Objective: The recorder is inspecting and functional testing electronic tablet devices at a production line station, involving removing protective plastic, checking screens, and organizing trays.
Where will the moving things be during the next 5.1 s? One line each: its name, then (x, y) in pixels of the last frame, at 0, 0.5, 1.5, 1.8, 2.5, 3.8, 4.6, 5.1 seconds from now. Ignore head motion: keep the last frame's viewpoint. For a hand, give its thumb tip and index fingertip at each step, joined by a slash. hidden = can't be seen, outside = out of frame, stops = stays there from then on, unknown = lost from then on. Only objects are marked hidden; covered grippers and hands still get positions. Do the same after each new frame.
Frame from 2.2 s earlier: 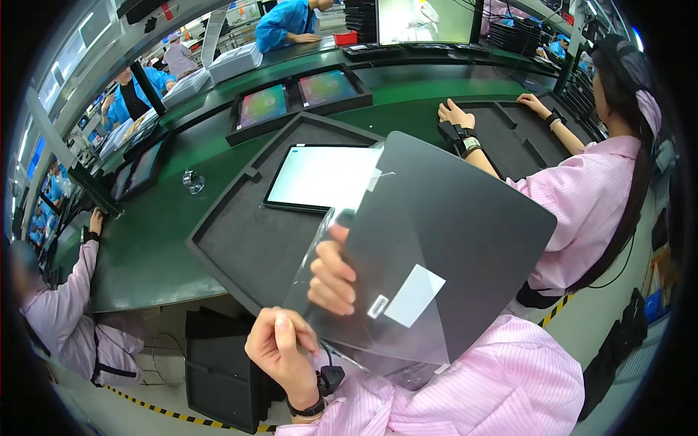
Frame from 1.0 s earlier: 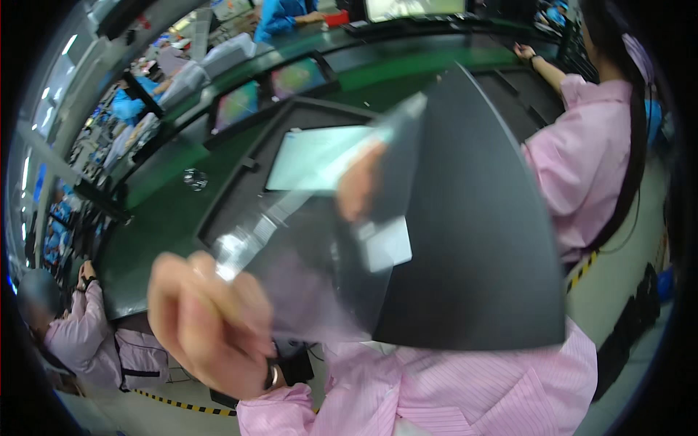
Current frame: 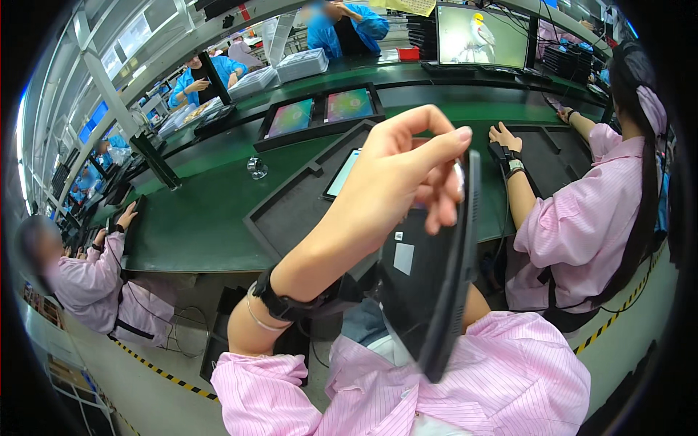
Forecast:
gray tablet with clear protective film: (434, 262) (461, 255) (328, 192) (312, 216) (303, 229) (331, 255) (358, 233) (312, 262)
left hand: (464, 130)/(456, 154) (493, 103)/(482, 130) (166, 215)/(221, 205) (182, 207)/(218, 209) (211, 198)/(239, 207) (234, 154)/(258, 193) (259, 127)/(277, 158) (237, 170)/(249, 174)
right hand: (451, 160)/(427, 194) (473, 124)/(448, 172) (311, 180)/(343, 195) (401, 232)/(395, 202) (377, 249)/(375, 236) (367, 161)/(374, 175) (378, 159)/(382, 174) (362, 142)/(368, 151)

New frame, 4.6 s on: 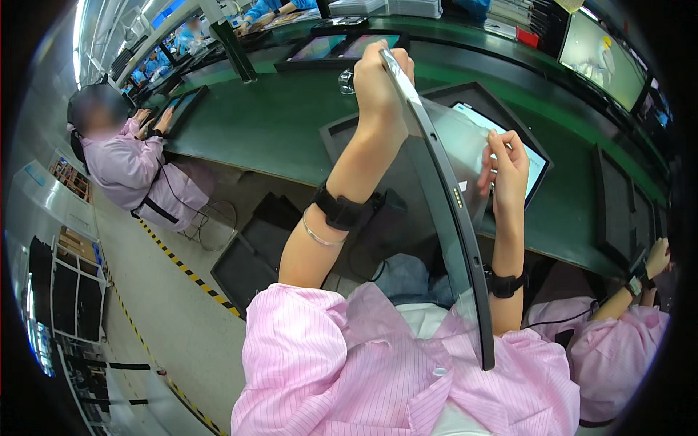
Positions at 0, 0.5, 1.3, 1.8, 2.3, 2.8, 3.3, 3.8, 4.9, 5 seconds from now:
gray tablet with clear protective film: (447, 202) (389, 214) (366, 215) (358, 228) (341, 215) (355, 198) (368, 200) (359, 202) (416, 222) (416, 216)
left hand: (378, 39)/(391, 80) (336, 76)/(349, 86) (309, 90)/(314, 96) (299, 105)/(313, 108) (271, 121)/(279, 125) (286, 144)/(291, 147) (299, 147)/(305, 153) (304, 152)/(311, 153) (339, 261)/(343, 247) (345, 265)/(344, 247)
right hand: (495, 131)/(493, 149) (496, 106)/(496, 119) (447, 84)/(452, 97) (471, 102)/(473, 101) (441, 275)/(467, 245) (470, 215)/(460, 180) (464, 226)/(456, 189) (468, 237)/(446, 197) (488, 163)/(455, 181) (488, 162)/(454, 188)

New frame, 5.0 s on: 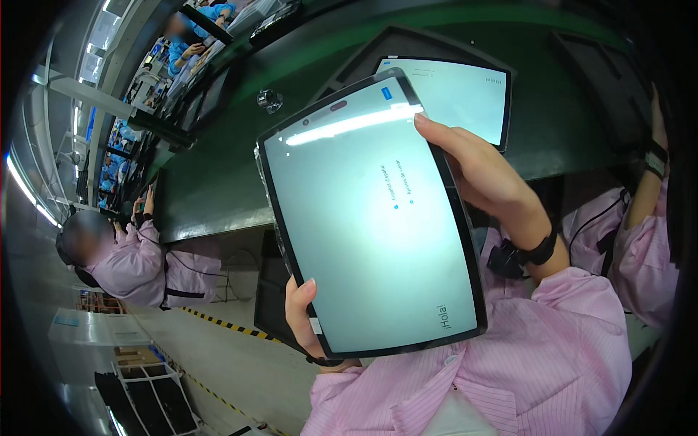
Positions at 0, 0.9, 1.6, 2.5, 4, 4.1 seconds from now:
gray tablet with clear protective film: (369, 220) (361, 156) (344, 163) stops
gray tablet with clear protective film: hidden (446, 83) (446, 100) (445, 120) (440, 122) (440, 122)
left hand: (328, 297)/(316, 283) (340, 188)/(335, 214) (475, 226)/(454, 146) (451, 231)/(427, 172) (467, 237)/(431, 186) (467, 238)/(430, 186)
right hand: (421, 115)/(402, 162) (446, 41)/(471, 29) (473, 85)/(449, 99) (476, 109)/(463, 111) (480, 109)/(468, 110) (480, 110)/(468, 110)

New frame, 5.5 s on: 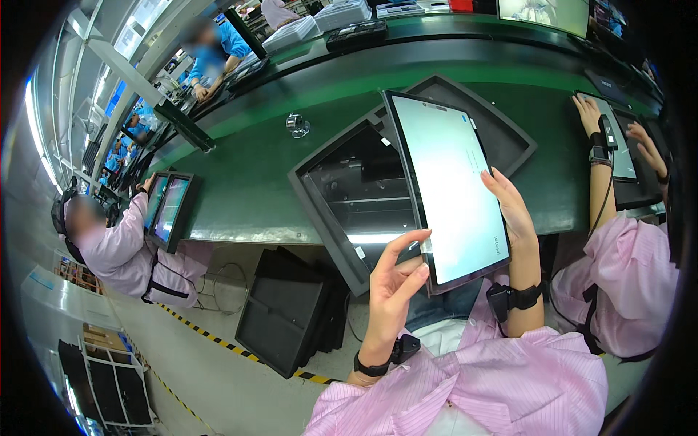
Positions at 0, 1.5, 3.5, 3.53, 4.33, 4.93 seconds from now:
gray tablet with clear protective film: (453, 191) (445, 214) (450, 227) (450, 227) (452, 231) (451, 233)
left hand: (426, 271)/(419, 229) (402, 326)/(405, 255) (400, 324)/(395, 318) (402, 325)/(397, 318) (410, 341)/(401, 316) (409, 347)/(397, 318)
right hand: (484, 173)/(471, 170) (493, 192)/(483, 182) (506, 198)/(494, 190) (506, 199)/(493, 190) stops

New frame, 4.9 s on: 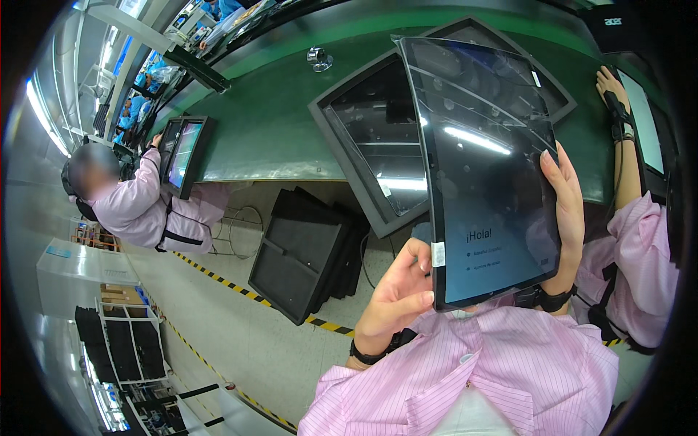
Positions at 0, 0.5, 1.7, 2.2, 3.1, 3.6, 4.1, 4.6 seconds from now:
gray tablet with clear protective film: (487, 174) (483, 178) (545, 182) (592, 224) (604, 200) (526, 239) (531, 217) (495, 214)
left hand: (433, 298)/(422, 263) (422, 288)/(423, 242) (519, 123)/(517, 165) (432, 186)/(442, 213) (359, 173)/(410, 216) (563, 156)/(568, 189) (595, 51)/(582, 90) (645, 95)/(591, 74)
right hand: (546, 154)/(533, 137) (541, 157)/(528, 140) (537, 118)/(507, 133) (539, 130)/(532, 157) (533, 62)/(527, 100) (557, 76)/(536, 126) (523, 75)/(479, 80) (577, 63)/(541, 109)

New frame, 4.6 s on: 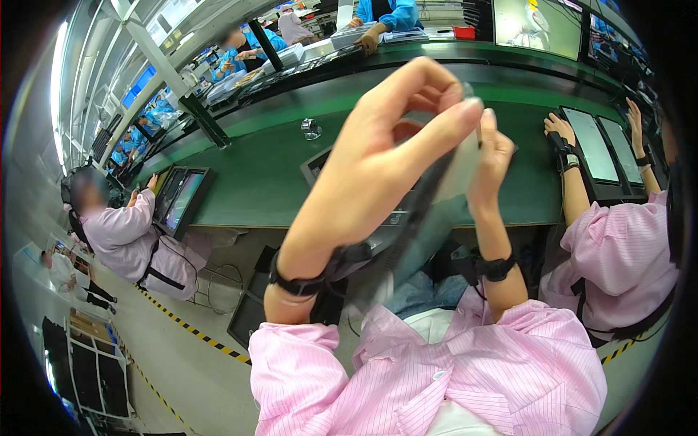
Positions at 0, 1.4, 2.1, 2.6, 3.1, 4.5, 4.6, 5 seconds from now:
gray tablet with clear protective film: (431, 213) (365, 210) (406, 197) (405, 194) (341, 226) (332, 227) (333, 225) (338, 237)
left hand: (462, 106)/(452, 112) (244, 127)/(288, 148) (313, 71)/(343, 105) (313, 71)/(338, 97) (270, 118)/(287, 123) (269, 159)/(273, 157) (271, 160)/(274, 157) (277, 168)/(283, 164)
right hand: (489, 111)/(469, 150) (454, 204)/(453, 203) (429, 150)/(428, 155) (422, 150)/(421, 156) (410, 111)/(408, 116) (384, 117)/(382, 122) (383, 117)/(381, 122) (388, 125)/(385, 131)

